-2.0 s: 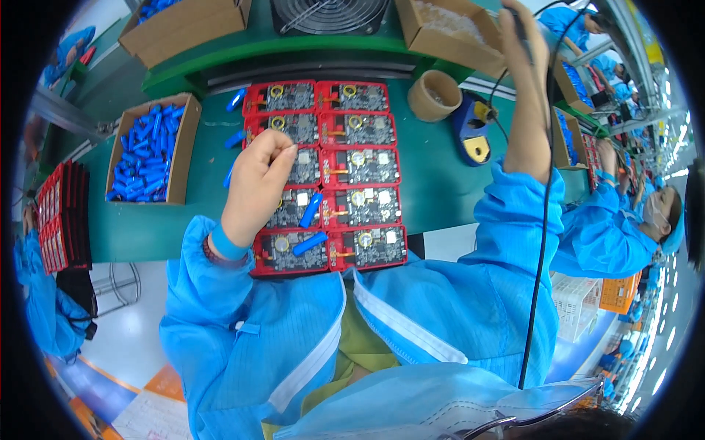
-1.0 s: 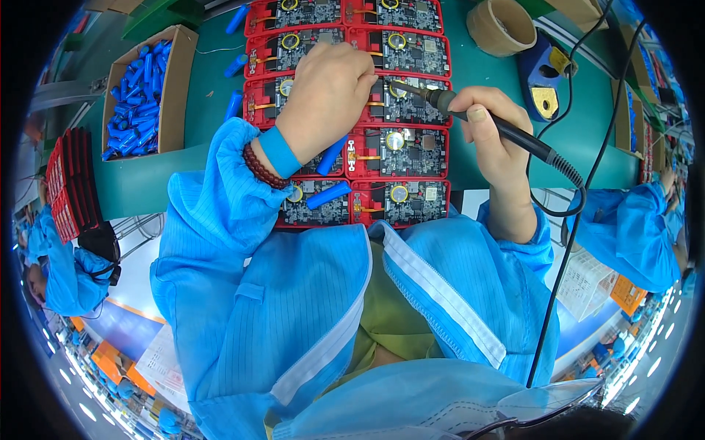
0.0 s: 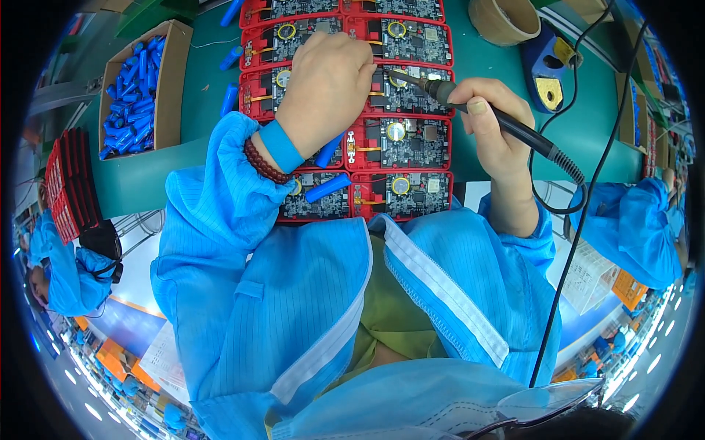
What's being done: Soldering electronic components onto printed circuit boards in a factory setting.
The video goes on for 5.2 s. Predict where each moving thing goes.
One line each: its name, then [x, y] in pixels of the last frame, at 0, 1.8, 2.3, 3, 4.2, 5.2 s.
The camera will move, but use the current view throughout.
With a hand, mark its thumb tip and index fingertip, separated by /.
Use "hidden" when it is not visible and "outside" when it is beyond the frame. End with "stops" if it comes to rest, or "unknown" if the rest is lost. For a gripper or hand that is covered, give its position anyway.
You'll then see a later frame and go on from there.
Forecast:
black soldering iron: [480, 108] [496, 107] [545, 90] [555, 109] [519, 108] [488, 109]
left hand: [368, 64]/[364, 64] [370, 70]/[368, 64] [357, 69]/[351, 65] [150, 75]/[158, 62] [229, 56]/[250, 57] [423, 101]/[422, 98]
right hand: [464, 101]/[455, 98] [479, 102]/[466, 93] [579, 141]/[545, 80] [585, 138]/[549, 87] [507, 131]/[505, 90] [449, 100]/[459, 74]

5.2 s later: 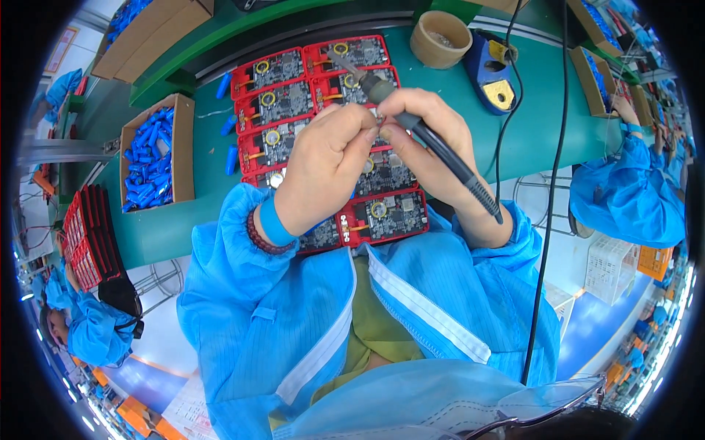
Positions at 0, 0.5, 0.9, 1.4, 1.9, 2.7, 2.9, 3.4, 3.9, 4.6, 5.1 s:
black soldering iron: [419, 126] outside [450, 61] [416, 76] [412, 76] [415, 71] [414, 71] [412, 71] [416, 70] [488, 89] [497, 103]
left hand: [370, 136]/[369, 134] [309, 101]/[314, 104] [319, 89]/[318, 87] [327, 82]/[326, 82] [327, 82]/[327, 81] [328, 82]/[327, 79] [328, 82]/[327, 79] [329, 82]/[328, 79] [330, 82]/[328, 81] [255, 87]/[255, 80] [158, 134]/[157, 124]
right hand: [389, 130]/[384, 107] outside [439, 53]/[429, 54] [391, 70]/[386, 75] [389, 72]/[385, 75] [391, 66]/[385, 71] [390, 66]/[384, 71] [387, 68]/[381, 72] [396, 64]/[389, 69] [513, 83]/[484, 78] [521, 95]/[489, 89]

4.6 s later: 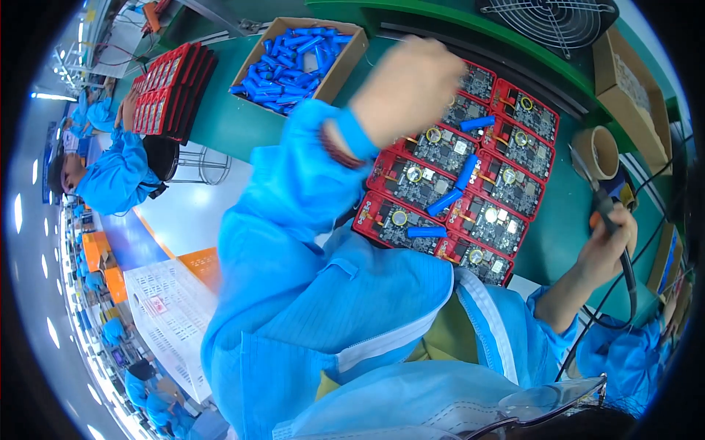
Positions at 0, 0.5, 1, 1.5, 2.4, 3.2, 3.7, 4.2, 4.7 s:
black soldering iron: [609, 220] [609, 238] [601, 229] [565, 213] [555, 228] [628, 144] [585, 128] [578, 126] [579, 123]
blue cylindrical battery: hidden hidden [408, 91] [512, 211] hidden hidden hidden hidden hidden
left hand: [447, 79]/[450, 73] [306, 46]/[309, 36] [407, 61]/[416, 61] [522, 179]/[521, 187] [513, 161]/[509, 161] [498, 74]/[492, 71] [504, 83]/[498, 80] stops
right hand: [627, 230]/[611, 209] [627, 244]/[610, 221] [607, 236]/[593, 213] [531, 196]/[549, 176] [554, 199]/[563, 189] [621, 128]/[610, 123] [569, 109]/[558, 112] [562, 108]/[551, 110] [566, 106]/[554, 107]

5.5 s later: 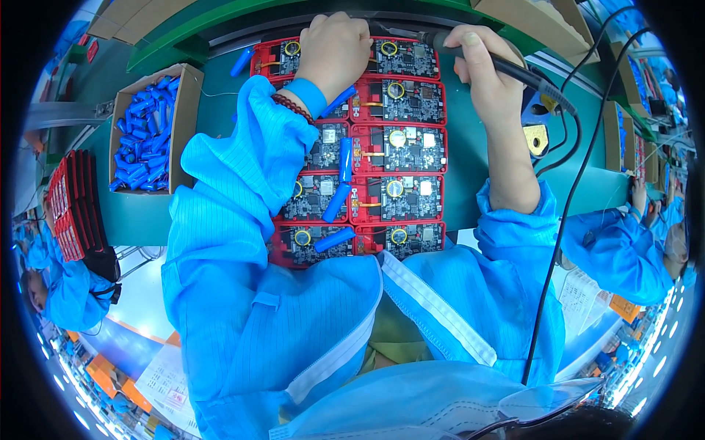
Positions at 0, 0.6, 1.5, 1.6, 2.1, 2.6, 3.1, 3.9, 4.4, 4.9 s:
black soldering iron: [487, 57] [636, 129] [555, 168] [568, 191] [605, 248] [576, 137] [563, 123] [563, 123] hidden hidden
tray of red-cased circuit boards: [351, 148] [351, 148] [351, 148] [351, 148] [351, 148] [351, 148] [351, 148] [365, 81] [296, 7] [314, 2]
right hand: [463, 40]/[447, 44] [639, 116]/[622, 93] [536, 157]/[540, 143] [558, 184]/[556, 167] [606, 240]/[598, 217] [573, 127]/[564, 110] [480, 255]/[487, 234] [447, 167]/[439, 153] [255, 36]/[255, 30] [285, 32]/[292, 9]

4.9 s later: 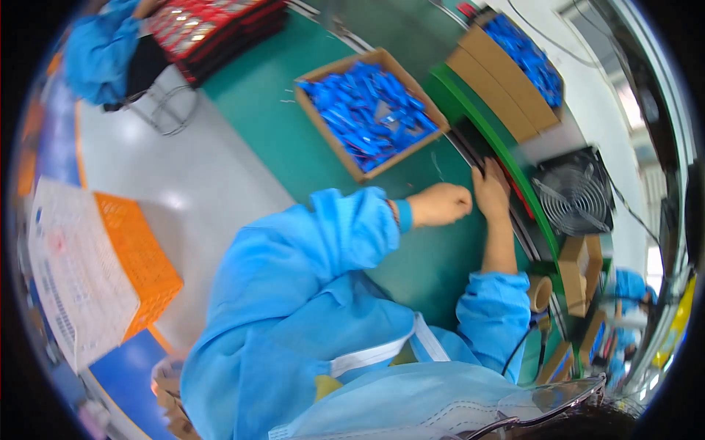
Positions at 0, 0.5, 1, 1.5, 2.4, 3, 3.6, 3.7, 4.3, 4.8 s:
tray of red-cased circuit boards: [204, 16] [204, 16] [204, 16] [197, 14] [209, 43] [228, 48] [226, 40] [224, 41] [339, 175] [477, 345]
left hand: [466, 209]/[464, 212] [217, 106]/[221, 99] [197, 81]/[200, 83] [201, 73]/[204, 75] [262, 116]/[256, 118] [141, 66]/[151, 70] [137, 43]/[158, 41] [129, 49]/[149, 42] [391, 33]/[404, 24] [465, 224]/[468, 218]
right hand: [476, 169]/[487, 160] [445, 219]/[440, 200] [269, 133]/[261, 125] [233, 45]/[235, 52] [275, 60]/[294, 51] [307, 43]/[304, 52] [314, 18]/[295, 26] [320, 20]/[301, 27] [514, 227]/[480, 210] [509, 397]/[501, 379]

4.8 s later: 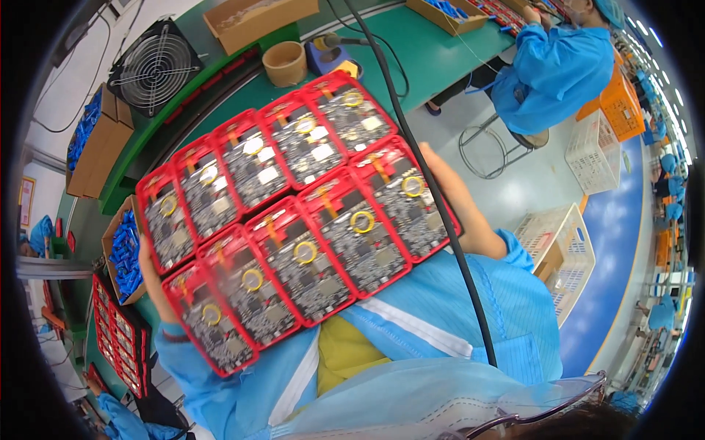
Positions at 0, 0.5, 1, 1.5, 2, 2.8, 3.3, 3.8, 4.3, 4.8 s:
tray of red-cased circuit boards: [292, 209] [424, 181] [474, 116] [450, 97] [434, 80] [440, 71] [424, 59] stops
tray of red-cased circuit boards: [119, 335] [119, 335] [119, 335] [119, 335] [119, 335] [119, 335] [119, 335] [119, 335] [125, 314] [128, 324]
left hand: [147, 250]/[160, 227] [280, 149]/[313, 147] [401, 139]/[401, 125] [400, 147]/[423, 155] [439, 148]/[447, 156] [459, 140]/[465, 147] [364, 208]/[372, 208] [156, 362]/[154, 360] [128, 390]/[131, 389] [127, 371]/[136, 367]
right hand: [418, 146]/[379, 159] [535, 151]/[503, 147] [540, 118]/[524, 103] [484, 57]/[470, 58] [449, 34]/[443, 32] [495, 122]/[485, 119] [485, 112]/[481, 109] [327, 225]/[321, 229] [147, 321]/[152, 308] [134, 312]/[146, 317]

